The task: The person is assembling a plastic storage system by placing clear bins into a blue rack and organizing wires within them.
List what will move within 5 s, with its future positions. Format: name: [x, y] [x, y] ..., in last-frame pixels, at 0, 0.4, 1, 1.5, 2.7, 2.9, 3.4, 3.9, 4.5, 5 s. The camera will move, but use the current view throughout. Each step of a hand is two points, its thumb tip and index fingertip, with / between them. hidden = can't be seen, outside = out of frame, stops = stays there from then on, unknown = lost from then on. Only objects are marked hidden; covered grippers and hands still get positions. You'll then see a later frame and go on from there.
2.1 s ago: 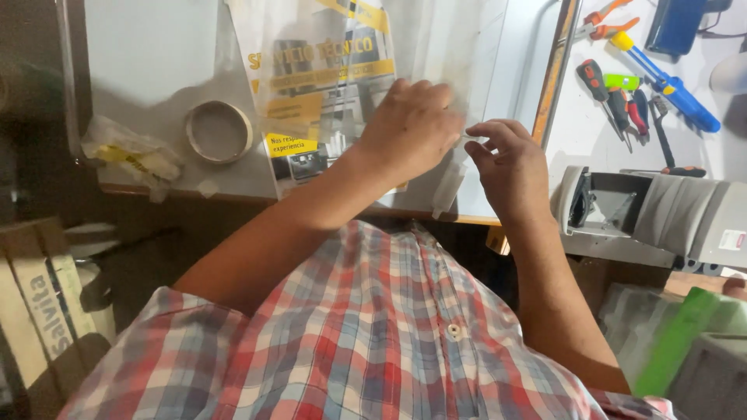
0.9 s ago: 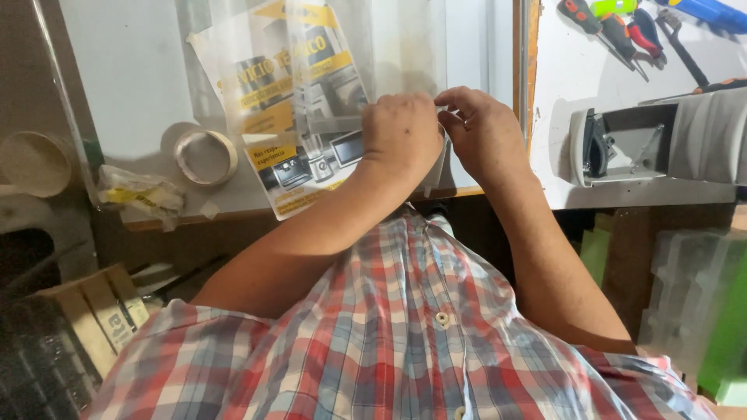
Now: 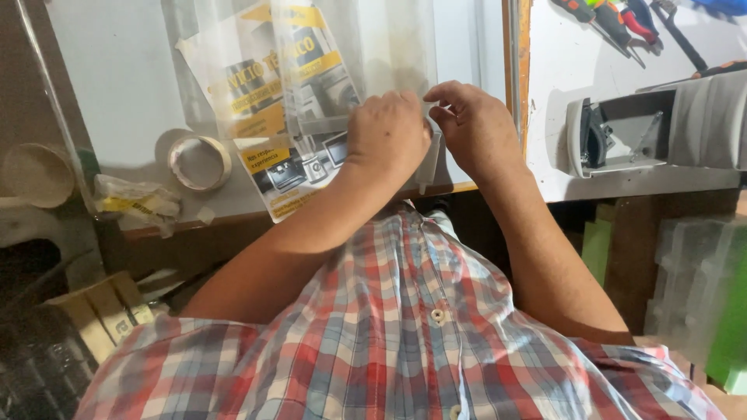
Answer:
clear tiered plastic organizer: [324, 56] [329, 52] [327, 52] [332, 54] [350, 55] [349, 57] [354, 51] [344, 46] [326, 28] [308, 39]

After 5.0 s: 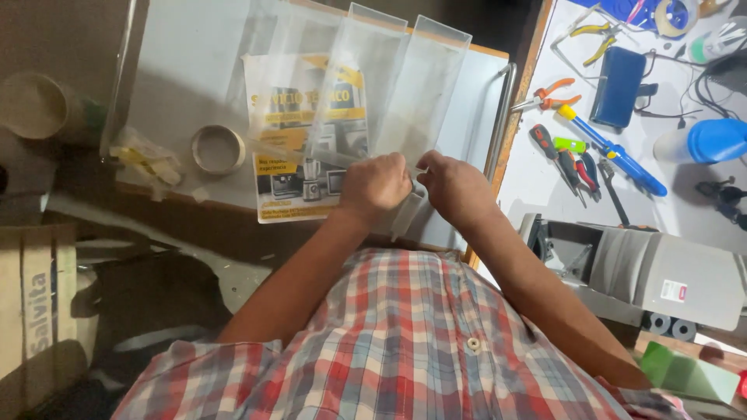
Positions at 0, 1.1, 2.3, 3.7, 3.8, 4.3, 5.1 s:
left hand: [406, 176]/[395, 177] [363, 148]/[383, 150] [432, 259]/[428, 251] outside outside [469, 406]/[441, 398] [396, 199]/[399, 207]
right hand: [426, 177]/[426, 170] [408, 158]/[416, 148] [428, 262]/[434, 246] outside outside outside [432, 266]/[423, 260]

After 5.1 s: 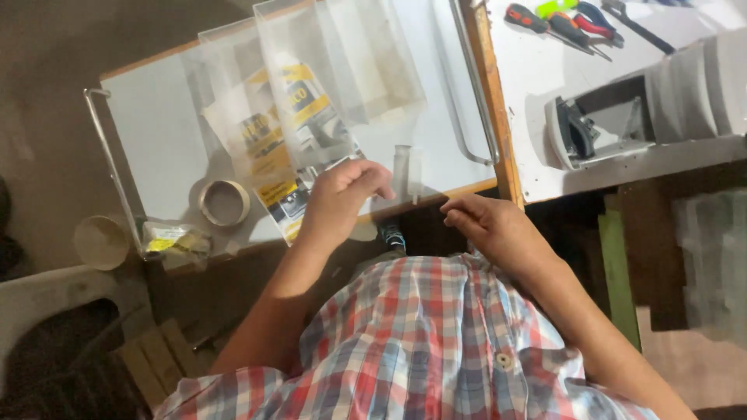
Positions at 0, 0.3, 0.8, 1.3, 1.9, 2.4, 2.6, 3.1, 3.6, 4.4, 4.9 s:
left hand: [381, 170]/[389, 176] [370, 166]/[379, 165] [381, 127]/[379, 135] [391, 122]/[382, 126] [394, 119]/[387, 123] [389, 113]/[385, 128] [388, 114]/[384, 125] [388, 114]/[382, 126] [388, 116]/[385, 120] [391, 117]/[388, 118] [394, 117]/[388, 117]
right hand: [452, 215]/[443, 213] [418, 185]/[410, 181] [413, 129]/[413, 105] [408, 109]/[412, 105] [410, 106]/[403, 111] [408, 107]/[398, 108] [410, 106]/[399, 107] [410, 108]/[398, 106] [415, 110]/[403, 107] [412, 117]/[407, 99] [418, 116]/[413, 98]

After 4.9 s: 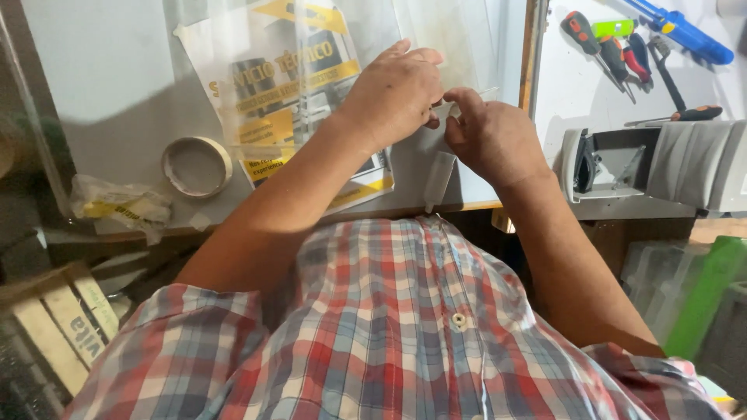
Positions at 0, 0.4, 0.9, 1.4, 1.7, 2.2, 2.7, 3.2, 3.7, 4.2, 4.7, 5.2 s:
clear tiered plastic organizer: [348, 55] [347, 54] [344, 56] [345, 58] [344, 57] [347, 57] [350, 60] [348, 58] [352, 58] [356, 56] [355, 45] [355, 29]
small piece of masking tape: hidden hidden hidden hidden hidden [459, 108] [457, 106] [459, 102] [467, 106] [476, 115] [499, 136] [533, 231]
left hand: [431, 113]/[425, 112] [432, 114]/[425, 113] [431, 111]/[424, 110] [424, 107]/[426, 110] [431, 113]/[423, 113] [426, 111]/[418, 118] [423, 109]/[416, 118] [423, 109]/[419, 118] [436, 117]/[430, 114] [440, 122]/[432, 116] [441, 120]/[447, 101] [534, 245]/[540, 231]
right hand: [457, 120]/[455, 96] [456, 118]/[454, 97] [459, 117]/[452, 98] [460, 113]/[449, 99] [457, 114]/[442, 100] [459, 116]/[464, 114] [460, 109]/[459, 121] [453, 105]/[456, 118] [467, 112]/[463, 128] [481, 126]/[476, 138] [501, 145]/[498, 157] [517, 233]/[515, 237]

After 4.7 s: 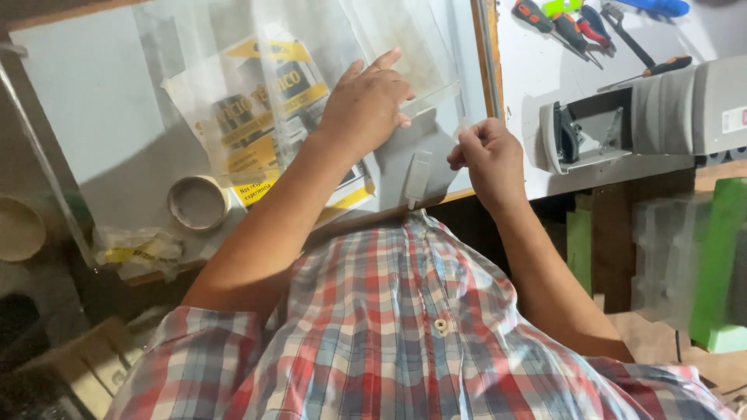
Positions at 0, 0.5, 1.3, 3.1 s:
small piece of masking tape: [461, 127] [507, 212] hidden hidden
left hand: [406, 123]/[409, 103] [509, 225]/[513, 211] outside [426, 138]/[420, 112]
right hand: [464, 135]/[465, 147] [493, 217]/[494, 220] outside [516, 358]/[517, 346]

